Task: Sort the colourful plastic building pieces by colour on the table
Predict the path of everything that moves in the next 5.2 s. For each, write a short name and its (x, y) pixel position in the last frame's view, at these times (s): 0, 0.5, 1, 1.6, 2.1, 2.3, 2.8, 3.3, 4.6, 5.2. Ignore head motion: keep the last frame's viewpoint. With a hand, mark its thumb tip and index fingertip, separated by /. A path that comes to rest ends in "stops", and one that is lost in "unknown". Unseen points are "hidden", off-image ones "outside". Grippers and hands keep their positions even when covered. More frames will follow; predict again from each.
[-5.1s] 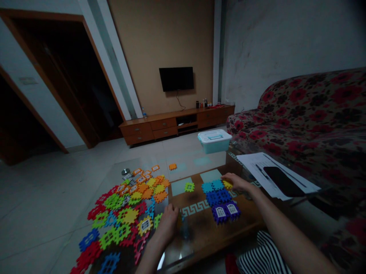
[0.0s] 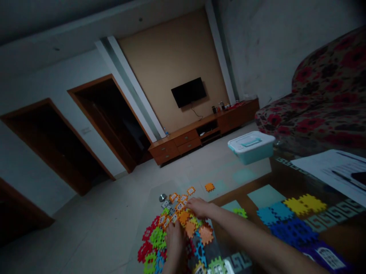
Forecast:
yellow square piece: hidden hidden hidden (310, 191) (310, 196) (311, 200) (317, 204) (317, 204) hidden hidden
yellow square piece: hidden hidden hidden (278, 199) (290, 198) (295, 198) (298, 206) (298, 206) hidden hidden
yellow square piece: (181, 257) (181, 257) (181, 257) (181, 257) (181, 257) (181, 257) (181, 257) hidden (279, 211) hidden
left hand: (181, 231)/(180, 226) (182, 237)/(181, 229) (176, 230)/(178, 221) (281, 208)/(280, 198) (297, 204)/(293, 195) (305, 208)/(296, 195) (212, 244)/(208, 229) outside/(185, 263) (282, 223)/(272, 200) (306, 208)/(296, 189)

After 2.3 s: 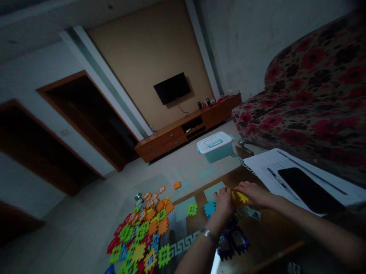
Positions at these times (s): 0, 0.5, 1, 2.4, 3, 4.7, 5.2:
yellow square piece: (139, 250) (139, 250) hidden (211, 210) hidden hidden hidden
left hand: (234, 204)/(233, 193) (161, 240)/(162, 228) (136, 269)/(142, 257) (212, 219)/(211, 200) (236, 204)/(234, 188) (149, 224)/(155, 217) (150, 226)/(153, 219)
right hand: (250, 203)/(235, 193) (199, 217)/(189, 211) (153, 234)/(148, 233) (250, 200)/(235, 190) (251, 203)/(235, 188) (159, 215)/(156, 216) (162, 216)/(161, 217)

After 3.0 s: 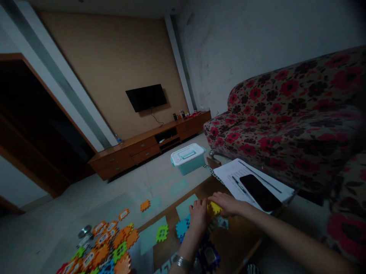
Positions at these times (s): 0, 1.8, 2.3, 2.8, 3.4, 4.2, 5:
orange square piece: hidden hidden hidden (144, 259) outside outside (230, 222)
left hand: (209, 219)/(207, 201) (99, 272)/(110, 259) outside/(107, 262) unknown
right hand: (223, 215)/(208, 202) (116, 254)/(111, 256) (121, 254)/(119, 256) (162, 257)/(159, 254) outside/(157, 268) outside (231, 218)/(227, 211)

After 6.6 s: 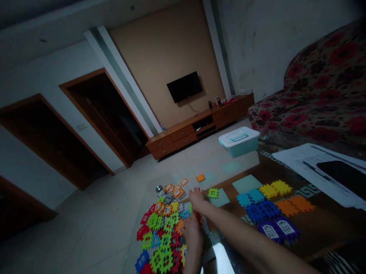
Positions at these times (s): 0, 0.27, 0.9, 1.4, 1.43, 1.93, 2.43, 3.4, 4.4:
orange square piece: hidden (212, 192) (298, 196) (294, 197) (294, 197) hidden hidden hidden hidden
orange square piece: hidden (203, 213) hidden hidden hidden (284, 205) (284, 205) (284, 205) hidden
orange square piece: hidden (200, 201) (200, 201) (200, 201) (200, 201) (200, 201) (200, 201) hidden (290, 192)
left hand: (194, 229)/(193, 217) (203, 219)/(201, 208) (281, 202)/(282, 198) (283, 208)/(285, 204) (283, 208)/(285, 205) (250, 210)/(250, 203) (185, 231)/(184, 225) (180, 221)/(176, 217) (281, 206)/(282, 200)
right hand: (193, 204)/(189, 195) (216, 195)/(208, 183) (311, 202)/(286, 186) (306, 205)/(285, 187) (307, 206)/(285, 187) (288, 200)/(274, 188) (207, 207)/(199, 200) unknown

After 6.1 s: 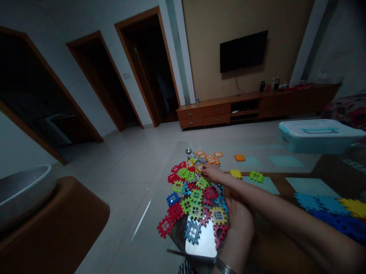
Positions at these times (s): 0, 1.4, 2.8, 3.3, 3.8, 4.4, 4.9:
solid orange square piece: (240, 158) (240, 158) (240, 158) (235, 157) (230, 156) (324, 197) (343, 210)
orange square piece: (200, 168) (265, 196) hidden hidden hidden hidden hidden
left hand: (250, 204)/(249, 193) (240, 231)/(237, 216) (246, 176)/(250, 168) unknown
right hand: (204, 176)/(202, 177) (272, 196)/(270, 194) (324, 222)/(309, 204) unknown

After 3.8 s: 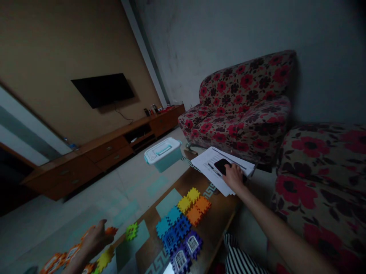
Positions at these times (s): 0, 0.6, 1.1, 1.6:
solid orange square piece: (111, 231) (181, 214) (193, 211) (194, 212)
left hand: (108, 233)/(110, 224) (179, 224)/(175, 196) (191, 225)/(187, 197) (191, 223)/(188, 197)
right hand: (225, 174)/(224, 168) (224, 175)/(228, 165) (234, 167)/(232, 160) (244, 172)/(240, 165)

